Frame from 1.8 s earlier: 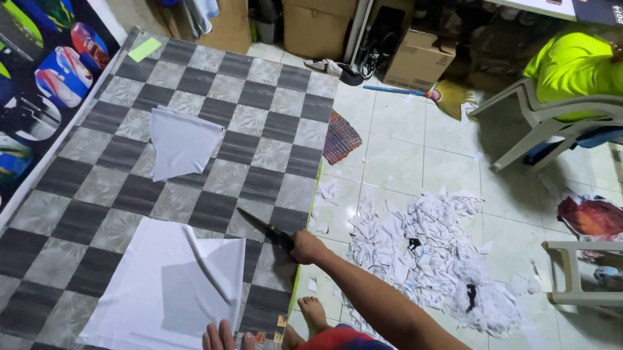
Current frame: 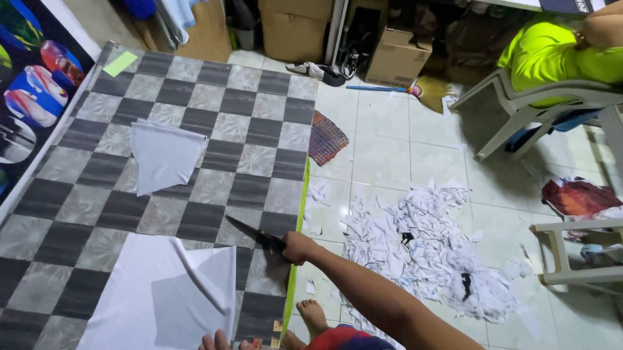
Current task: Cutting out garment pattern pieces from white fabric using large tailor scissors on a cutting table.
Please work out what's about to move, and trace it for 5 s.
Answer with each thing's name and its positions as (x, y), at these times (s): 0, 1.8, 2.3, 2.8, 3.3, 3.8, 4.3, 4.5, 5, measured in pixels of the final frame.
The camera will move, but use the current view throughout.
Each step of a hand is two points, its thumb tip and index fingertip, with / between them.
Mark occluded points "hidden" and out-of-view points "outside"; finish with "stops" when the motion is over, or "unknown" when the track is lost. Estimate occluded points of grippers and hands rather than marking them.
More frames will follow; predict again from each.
large black tailor scissors: (263, 237) (262, 232) (261, 235) (263, 233) (261, 232) (308, 292) outside outside (292, 347)
right hand: (285, 254)/(286, 257) (285, 250)/(286, 255) (284, 251)/(286, 256) (285, 248)/(287, 256) (283, 250)/(282, 254) (302, 316)/(318, 317) outside outside outside

